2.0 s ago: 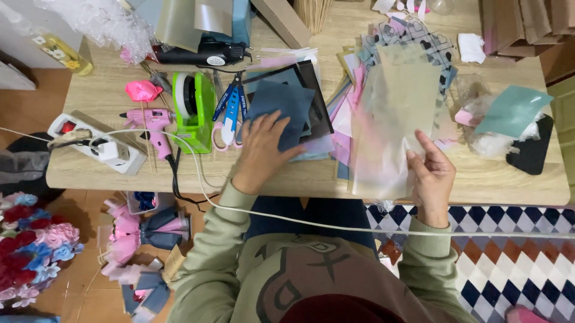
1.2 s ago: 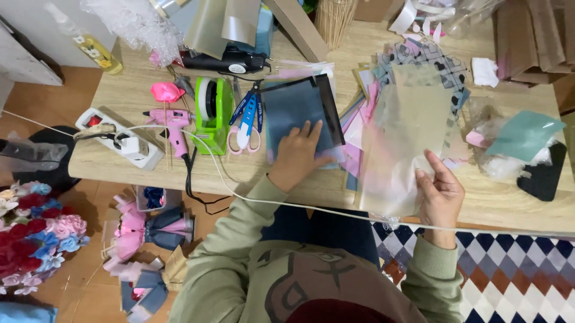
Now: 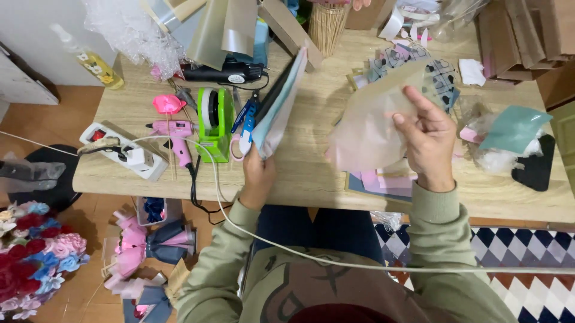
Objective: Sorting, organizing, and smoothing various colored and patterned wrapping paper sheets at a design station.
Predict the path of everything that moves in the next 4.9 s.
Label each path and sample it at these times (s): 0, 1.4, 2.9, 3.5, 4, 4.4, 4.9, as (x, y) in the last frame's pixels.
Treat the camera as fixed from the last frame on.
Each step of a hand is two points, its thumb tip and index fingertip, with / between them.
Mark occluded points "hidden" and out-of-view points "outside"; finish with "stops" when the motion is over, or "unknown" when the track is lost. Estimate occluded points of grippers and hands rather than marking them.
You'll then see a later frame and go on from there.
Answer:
stack of black and pastel sheets: (278, 104) (305, 139) (305, 139) (297, 133) (300, 136) (299, 136) (273, 119)
translucent cream sheet: (377, 121) (420, 111) (426, 150) (438, 150) (430, 150) (419, 153) (366, 123)
left hand: (265, 150)/(262, 130) (328, 207)/(315, 165) (339, 215)/(330, 155) (300, 174)/(304, 152) (309, 189)/(310, 155) (296, 185)/(303, 149) (264, 162)/(266, 153)
right hand: (398, 117)/(415, 87) (406, 148)/(430, 123) (422, 169)/(427, 166) (430, 178)/(437, 168) (421, 175)/(427, 165) (409, 174)/(417, 151) (359, 131)/(363, 127)

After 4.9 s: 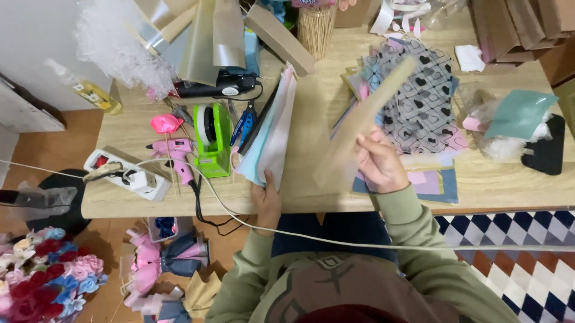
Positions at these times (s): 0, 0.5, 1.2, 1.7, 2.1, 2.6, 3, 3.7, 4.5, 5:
slate blue square sheet: hidden hidden hidden (314, 130) (371, 121) (371, 121) (371, 121) (371, 121) (306, 99) (305, 124)
stack of black and pastel sheets: (270, 127) (256, 128) (275, 125) (299, 140) (306, 145) stops
translucent cream sheet: (362, 124) (310, 138) (307, 156) hidden hidden hidden hidden hidden hidden hidden
heart-patterned translucent sheet: (418, 100) (418, 100) (418, 100) (418, 100) (436, 89) (450, 91) (461, 104) (438, 139) stops
left hand: (265, 171)/(265, 161) (262, 175)/(260, 165) (278, 177)/(270, 160) (302, 180)/(313, 157) (337, 199)/(317, 163) (379, 170)/(383, 161) (396, 155)/(380, 136) (379, 174)/(377, 161) (276, 125)/(289, 109) (297, 144)/(302, 135)
right hand: (356, 132)/(360, 128) (323, 149)/(346, 106) (297, 141)/(297, 124) (331, 183)/(324, 164) (412, 135)/(418, 110) (407, 127)/(411, 111) (400, 165)/(394, 159) (430, 163)/(446, 147) (430, 164)/(438, 155) (428, 166)/(435, 159)

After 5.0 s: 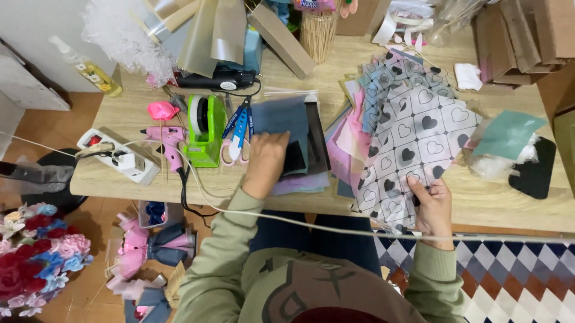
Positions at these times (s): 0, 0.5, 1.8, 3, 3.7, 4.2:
slate blue square sheet: (279, 121) (285, 134) hidden (282, 129) stops
stack of black and pastel sheets: (293, 145) (293, 145) (249, 125) (286, 135) stops
heart-patterned translucent sheet: (415, 153) (455, 149) (293, 135) hidden hidden hidden
heart-patterned translucent sheet: (406, 74) (406, 74) (406, 74) (406, 74) (462, 92) (456, 95)
left hand: (285, 145)/(291, 137) (307, 197)/(297, 158) (261, 177)/(257, 169) (279, 189)/(288, 154) (276, 194)/(284, 158) (274, 195)/(280, 156)
right hand: (412, 180)/(419, 173) (445, 180)/(453, 174) (301, 152)/(315, 116) (367, 159)/(384, 130) (445, 145)/(439, 160) (356, 175)/(362, 170)

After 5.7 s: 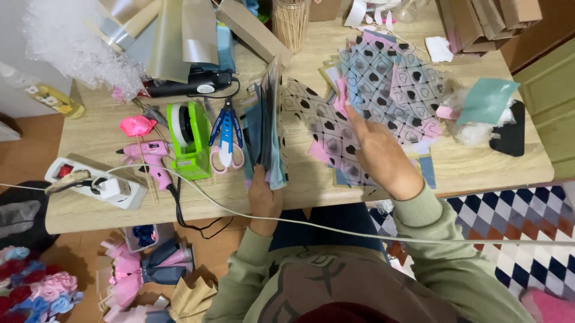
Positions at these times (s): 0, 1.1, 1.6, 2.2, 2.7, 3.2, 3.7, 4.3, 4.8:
slate blue square sheet: (254, 135) (275, 125) (274, 125) (274, 129) (259, 128) (261, 125) (263, 121) (276, 130) (276, 130)
stack of black and pastel sheets: (267, 128) (281, 126) (277, 126) (279, 131) (271, 127) (256, 122) (272, 120) (276, 133) (276, 133)
heart-patterned translucent sheet: (328, 130) (303, 104) (301, 103) hidden hidden hidden hidden hidden hidden
heart-patterned translucent sheet: (394, 94) (394, 94) (394, 94) (416, 76) (393, 94) (307, 131) (300, 101) hidden hidden
left hand: (271, 177)/(263, 162) (282, 177)/(286, 149) (289, 180)/(287, 148) (281, 187)/(286, 153) (276, 179)/(268, 159) (263, 171)/(256, 164) (276, 172)/(276, 149) (293, 182)/(288, 154) (305, 187)/(289, 155)
right hand: (363, 150)/(351, 112) (295, 130)/(307, 100) (303, 131)/(303, 102) (425, 118)/(426, 102) (395, 121)/(383, 100) (317, 158)/(316, 129) (298, 159)/(294, 129) (342, 145)/(342, 128) (402, 127)/(402, 122)

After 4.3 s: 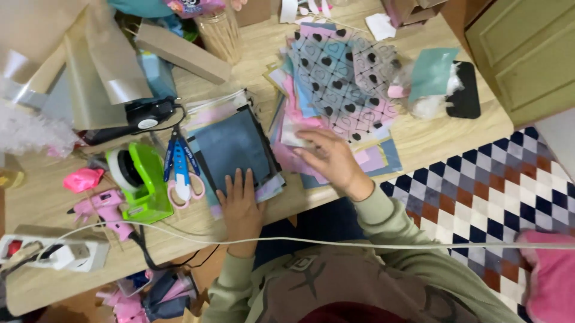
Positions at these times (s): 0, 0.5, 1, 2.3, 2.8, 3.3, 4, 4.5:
large heart-patterned translucent sheet: (340, 85) (347, 70) (327, 116) (345, 96) (357, 88) (368, 105) (369, 107) (344, 117)
left hand: (262, 196)/(249, 170) (275, 198)/(250, 171) (276, 197)/(251, 169) (258, 203)/(245, 170) (281, 200)/(243, 168) (283, 181)/(246, 155) (313, 179)/(324, 157) (328, 172)/(340, 158)
right hand: (297, 153)/(293, 135) (356, 118)/(354, 112) (321, 168)/(311, 160) (376, 112)/(385, 90) (404, 97)/(414, 70) (417, 118)/(424, 94) (419, 119)/(426, 97) (373, 129)/(374, 117)

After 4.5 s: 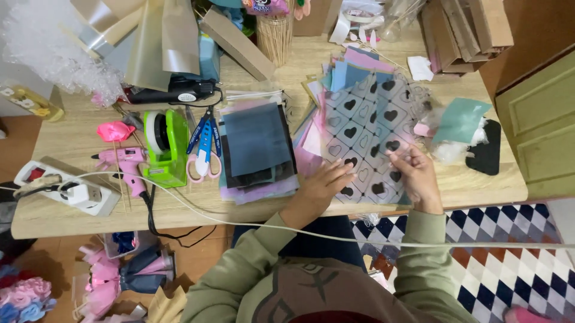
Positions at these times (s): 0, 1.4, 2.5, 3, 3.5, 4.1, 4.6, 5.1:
stack of black and pastel sheets: (258, 147) (257, 144) (255, 137) (211, 112) (263, 136) (261, 145) stops
large heart-patterned translucent sheet: (370, 139) (380, 135) (380, 141) (287, 140) (296, 135) hidden hidden hidden
small heart-patterned translucent sheet: (411, 102) (411, 102) (411, 102) (411, 102) (411, 102) (411, 99) (372, 103) (302, 155)
left hand: (341, 186)/(355, 176) (270, 198)/(265, 158) (243, 186)/(250, 158) (224, 183)/(226, 175) (264, 183)/(274, 157) (288, 192)/(272, 160) (300, 192)/(294, 166) (295, 176)/(296, 159)
right hand: (392, 158)/(396, 147) (392, 166)/(403, 144) (388, 172)/(398, 150) (305, 157)/(312, 135) (291, 151)/(290, 125) (401, 120)/(401, 117) (371, 145)/(375, 145) (342, 169)/(348, 149)

